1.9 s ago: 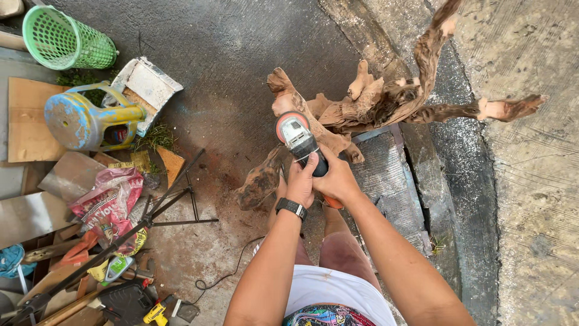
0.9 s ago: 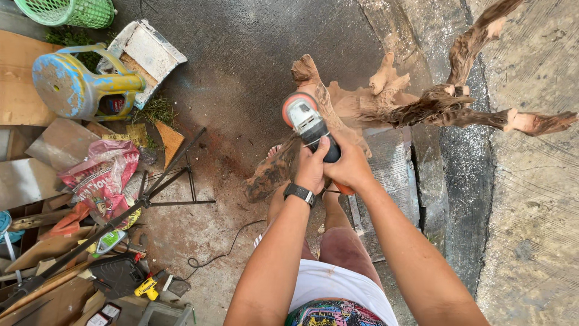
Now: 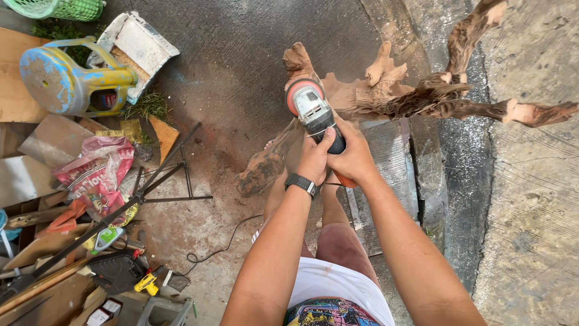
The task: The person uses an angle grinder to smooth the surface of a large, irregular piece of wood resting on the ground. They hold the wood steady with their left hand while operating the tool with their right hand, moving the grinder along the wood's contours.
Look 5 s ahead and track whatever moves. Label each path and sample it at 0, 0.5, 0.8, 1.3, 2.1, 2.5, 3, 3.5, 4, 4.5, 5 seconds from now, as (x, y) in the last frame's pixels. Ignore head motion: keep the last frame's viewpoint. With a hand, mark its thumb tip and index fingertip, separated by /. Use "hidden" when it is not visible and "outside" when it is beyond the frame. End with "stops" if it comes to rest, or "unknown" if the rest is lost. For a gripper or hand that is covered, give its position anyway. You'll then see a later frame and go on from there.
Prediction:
angle grinder: (318, 121) (318, 128) (334, 121) (325, 122) (335, 116) (324, 121) (327, 113) (320, 114) (320, 111) (325, 113) (327, 109)
left hand: (334, 127)/(325, 122) (333, 133)/(325, 127) (349, 130)/(338, 120) (341, 129)/(334, 124) (355, 120)/(336, 104) (343, 126)/(331, 115) (347, 119)/(334, 108) (339, 118)/(325, 106) (340, 119)/(326, 107) (344, 121)/(332, 112) (344, 117)/(331, 106)
right hand: (319, 154)/(326, 119) (319, 159)/(328, 122) (332, 157)/(343, 125) (325, 158)/(334, 125) (333, 144)/(343, 116) (324, 148)/(334, 121) (325, 140)/(335, 114) (319, 141)/(328, 113) (320, 142)/(332, 114) (324, 141)/(334, 113) (324, 140)/(336, 111)

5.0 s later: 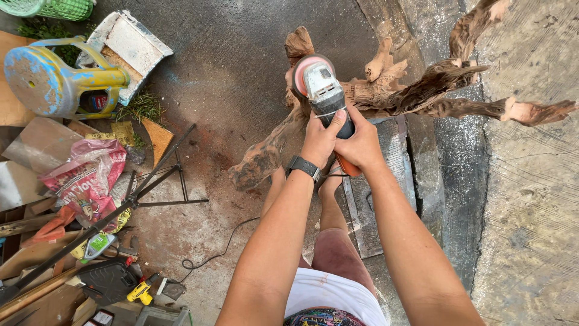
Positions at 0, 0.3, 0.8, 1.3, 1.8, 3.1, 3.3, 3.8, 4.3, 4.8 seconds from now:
angle grinder: (327, 103) (328, 102) (328, 103) (329, 97) (334, 97) (334, 93) (333, 91) (330, 90) (325, 94) (330, 93)
left hand: (346, 111)/(331, 101) (346, 110)/(330, 99) (348, 107)/(334, 99) (348, 106)/(332, 94) (351, 105)/(330, 92) (354, 99)/(334, 84) (352, 98)/(332, 84) stops
right hand: (325, 134)/(337, 104) (325, 133)/(337, 103) (325, 133)/(337, 104) (327, 128)/(339, 99) (330, 129)/(341, 101) (329, 123)/(343, 95) (329, 122)/(345, 93) (329, 123)/(341, 94) (324, 125)/(334, 94) (327, 123)/(339, 95)

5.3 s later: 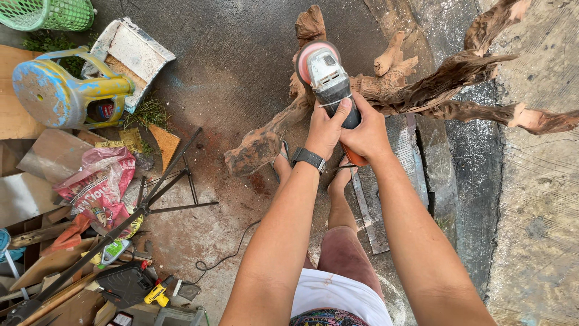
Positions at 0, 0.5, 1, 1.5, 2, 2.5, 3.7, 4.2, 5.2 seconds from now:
angle grinder: (333, 91) (328, 93) (333, 91) (333, 89) (334, 95) (336, 93) (326, 94) (318, 95) (329, 94)
left hand: (353, 99)/(335, 88) (347, 99)/(332, 89) (355, 98)/(339, 88) (352, 97)/(338, 88) (353, 101)/(337, 88) (354, 100)/(338, 87) (345, 100)/(326, 87) (335, 103)/(318, 90) (345, 101)/(331, 91)
right hand: (332, 124)/(342, 94) (327, 124)/(337, 94) (330, 124)/(343, 94) (329, 123)/(341, 92) (332, 124)/(343, 94) (333, 124)/(344, 96) (324, 124)/(336, 96) (314, 128)/(328, 96) (323, 125)/(340, 94)

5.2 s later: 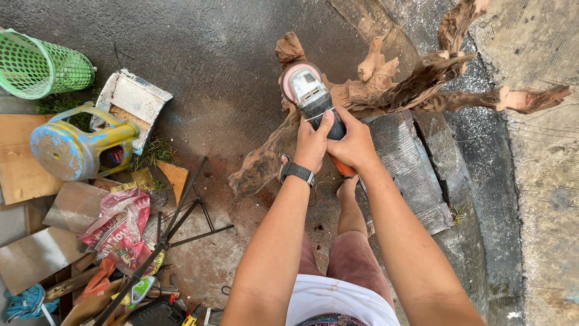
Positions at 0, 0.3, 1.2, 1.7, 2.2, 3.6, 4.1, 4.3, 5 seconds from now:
angle grinder: (318, 107) (322, 111) (312, 118) (325, 109) (317, 109) (321, 112) (316, 107) stops
left hand: (334, 111)/(320, 102) (343, 118)/(331, 111) (327, 126)/(320, 120) (345, 119)/(334, 108) (338, 119)/(327, 108) (339, 121)/(330, 111) (334, 118)/(326, 109) (336, 118)/(327, 107) (334, 114)/(323, 105)
right hand: (316, 137)/(328, 106) (321, 144)/(332, 119) (316, 140)/(322, 116) (327, 135)/(334, 111) (320, 135)/(324, 111) (322, 137)/(328, 114) (318, 128)/(322, 110) stops

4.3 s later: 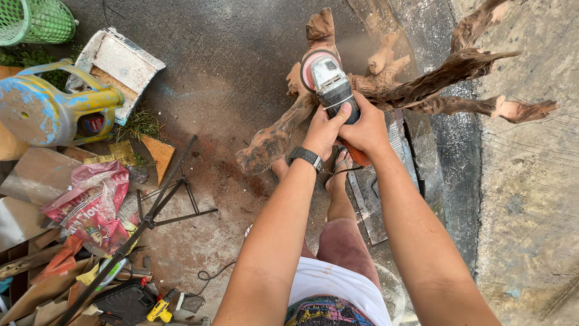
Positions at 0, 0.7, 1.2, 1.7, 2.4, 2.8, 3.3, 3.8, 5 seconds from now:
angle grinder: (336, 94) (332, 94) (349, 97) (342, 94) (339, 100) (334, 100) (339, 97) (339, 95) (356, 96)
left hand: (356, 108)/(344, 98) (353, 104)/(340, 95) (370, 106)/(358, 97) (361, 103)/(349, 95) (357, 105)/(344, 97) (354, 107)/(340, 98) (358, 106)/(345, 96) (357, 105)/(343, 94) (381, 108)/(364, 104)
right hand: (340, 114)/(342, 99) (336, 113)/(338, 97) (351, 119)/(355, 99) (348, 111)/(347, 97) (344, 119)/(344, 96) (341, 117)/(342, 97) (343, 118)/(346, 97) (343, 117)/(345, 99) (362, 113)/(361, 113)

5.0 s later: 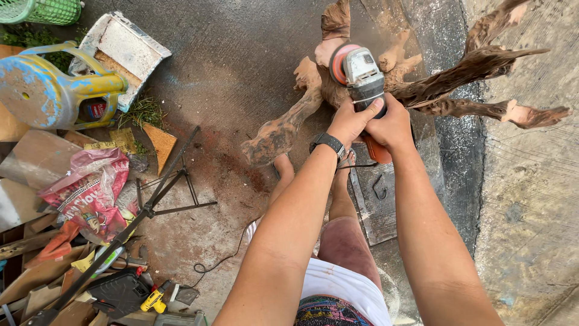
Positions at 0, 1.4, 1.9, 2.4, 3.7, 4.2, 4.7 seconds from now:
angle grinder: (366, 89) (368, 76) (365, 80) (363, 84) (352, 86) (354, 82) (350, 87)
left hand: (392, 101)/(373, 98) (284, 135)/(276, 119) stops
right hand: (372, 106)/(370, 106) (358, 108)/(376, 97) (356, 112)/(373, 99) (352, 114)/(371, 103) (344, 119)/(358, 105) (344, 117)/(359, 105) (340, 119)/(356, 107)

